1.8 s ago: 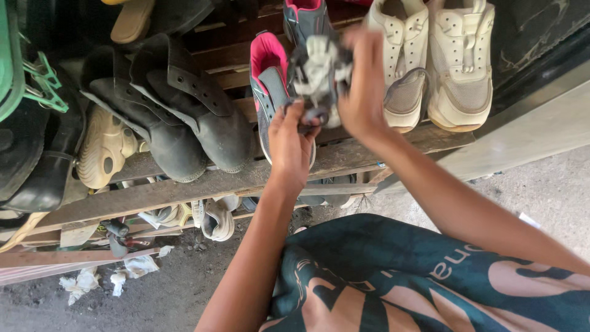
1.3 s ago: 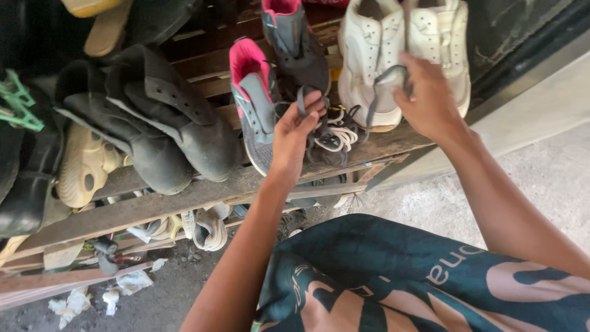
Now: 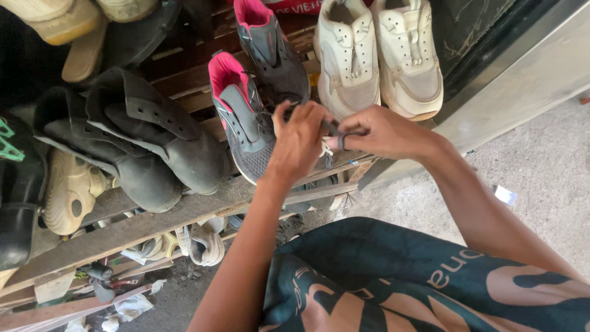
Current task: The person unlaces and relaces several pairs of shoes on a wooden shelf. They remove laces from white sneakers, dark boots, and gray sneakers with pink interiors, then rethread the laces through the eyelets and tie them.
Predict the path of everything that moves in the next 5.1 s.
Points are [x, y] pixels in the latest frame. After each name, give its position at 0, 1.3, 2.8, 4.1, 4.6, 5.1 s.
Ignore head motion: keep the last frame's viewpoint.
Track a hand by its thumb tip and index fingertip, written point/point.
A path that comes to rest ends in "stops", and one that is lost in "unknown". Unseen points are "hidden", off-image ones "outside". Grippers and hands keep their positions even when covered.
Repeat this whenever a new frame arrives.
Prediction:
gray shoelace: [334, 131] [545, 73] [340, 118] [240, 150] [275, 176] [291, 181]
bundle of white and black laces: [326, 148] [330, 140] [261, 163] stops
left hand: [322, 123]/[324, 123] [329, 122]/[317, 120] [140, 156]/[140, 141] [235, 152]/[247, 163] [209, 131]/[202, 138] [240, 99]/[223, 87]
right hand: [345, 119]/[342, 126] [566, 73]/[546, 69] [452, 78]/[447, 82] [249, 173]/[246, 154] [242, 107]/[247, 95] [244, 110]/[255, 91]

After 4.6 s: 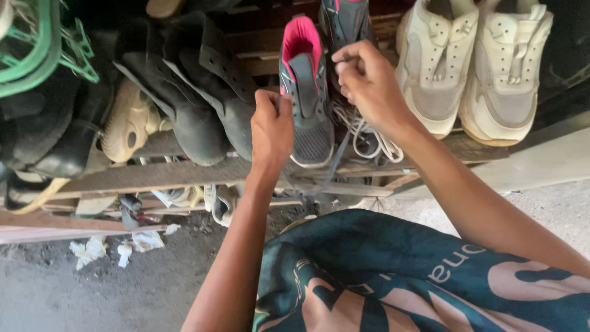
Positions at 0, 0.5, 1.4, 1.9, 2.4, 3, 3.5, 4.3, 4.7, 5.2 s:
gray sneaker with pink lining: [306, 94] [324, 94] [309, 95] stops
gray shoelace: [339, 152] [351, 163] [343, 181] [334, 187] [334, 189] [334, 190] [340, 183] [342, 171] [342, 173] [304, 171]
left hand: [289, 93]/[280, 98] [326, 70]/[312, 55] [289, 77]/[270, 67] [291, 113]/[291, 125] [317, 110]/[316, 105] [321, 114]/[320, 105] [291, 93]/[291, 95] [304, 116]/[300, 95] [305, 100]/[316, 101] [213, 68]/[233, 68]
right hand: [332, 76]/[337, 67] [327, 81]/[342, 66] [350, 106]/[354, 100] [335, 111]/[331, 102] [332, 116]/[333, 107] [339, 111]/[339, 109] [323, 107]/[330, 98] [344, 92]/[337, 88] [318, 122]/[313, 100] [321, 110]/[323, 87]

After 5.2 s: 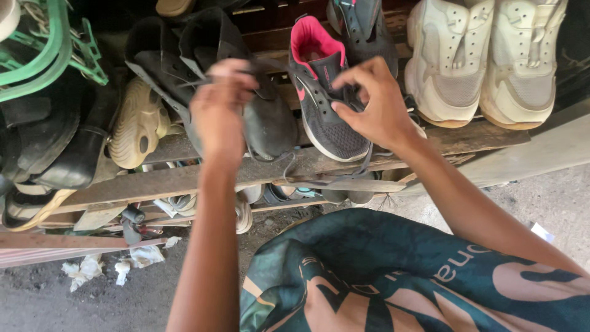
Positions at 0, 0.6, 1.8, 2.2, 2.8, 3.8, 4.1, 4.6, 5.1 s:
gray sneaker with pink lining: [326, 92] [326, 92] [322, 113] [321, 113] [327, 116] [358, 111] stops
gray shoelace: [318, 171] [361, 151] [344, 119] [335, 123] [344, 139] [412, 91] [398, 69] [365, 60] [357, 117]
left hand: [221, 68]/[241, 68] [299, 100]/[299, 102] [316, 141]/[309, 134] [320, 142]/[309, 134] [327, 147]/[316, 136] [378, 103]/[370, 86] [380, 61]/[396, 77] [340, 38]/[352, 40] [363, 53]/[361, 52]
right hand: [333, 106]/[334, 84] [417, 68]/[423, 61] [330, 127]/[326, 126] [333, 140]/[332, 119] [334, 136]/[332, 123] [448, 57]/[443, 70] [412, 43]/[393, 60] [377, 50]/[361, 32] [363, 75]/[360, 69]

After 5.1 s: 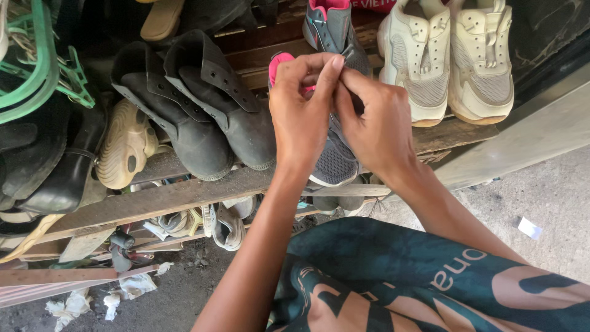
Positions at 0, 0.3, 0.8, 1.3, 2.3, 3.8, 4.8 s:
gray sneaker with pink lining: [330, 143] [330, 143] [317, 112] [314, 111] [274, 127] [275, 129] [282, 134]
gray shoelace: [335, 124] [337, 123] [367, 97] [369, 89] [272, 133] [286, 183] [280, 126]
left hand: [335, 64]/[334, 63] [336, 71]/[340, 70] [342, 142]/[341, 132] [346, 157]/[340, 147] [264, 111]/[277, 132] [274, 170]/[266, 169] [288, 145]/[281, 124]
right hand: [337, 85]/[334, 79] [342, 70]/[335, 59] [415, 37]/[404, 40] [409, 25]/[401, 35] [303, 139]/[275, 112] [321, 210]/[318, 207] [281, 124]/[275, 117]

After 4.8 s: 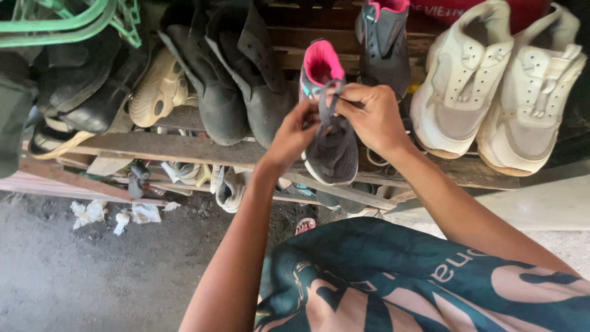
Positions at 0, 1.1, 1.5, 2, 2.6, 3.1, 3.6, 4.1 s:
gray sneaker with pink lining: [326, 115] [332, 126] [340, 123] [333, 112] [327, 113] stops
gray shoelace: [328, 106] [328, 97] [357, 78] [371, 107] [367, 102] [360, 106] [350, 116] [361, 111]
left hand: [329, 127]/[328, 106] [322, 48]/[330, 59] [374, 31]/[383, 32] [323, 127]/[323, 110] [323, 133]/[320, 126] [315, 127]/[306, 127] [313, 129]/[302, 129] [340, 142]/[318, 116]
right hand: [331, 103]/[327, 96] [341, 148]/[345, 110] [337, 134]/[343, 119] [406, 88]/[414, 98] [339, 133]/[340, 123] [349, 124]/[338, 114] [346, 121]/[351, 113] [381, 98]/[386, 97]

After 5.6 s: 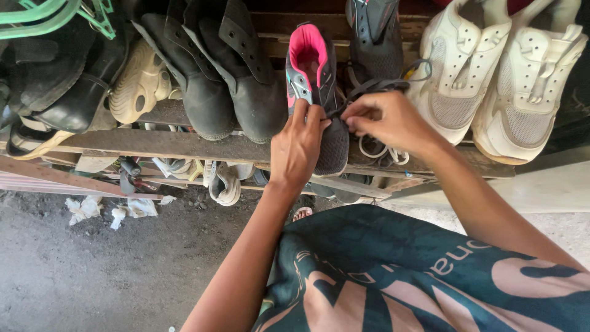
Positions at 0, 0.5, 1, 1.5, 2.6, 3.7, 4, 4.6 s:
gray shoelace: [360, 94] [347, 85] [347, 79] [362, 90] [342, 103] [332, 95] stops
left hand: [328, 121]/[321, 119] [312, 109]/[320, 115] [334, 118]/[323, 114] [345, 130]/[331, 118] [318, 114]/[314, 106] [320, 75]/[316, 87] [314, 70]/[313, 80] [320, 69]/[318, 78]
right hand: [353, 123]/[347, 117] [334, 102]/[331, 98] [332, 99]/[335, 95] [358, 101]/[358, 99] [340, 120]/[346, 115] [330, 130]/[342, 119] [347, 121]/[343, 115] [324, 129]/[339, 122]

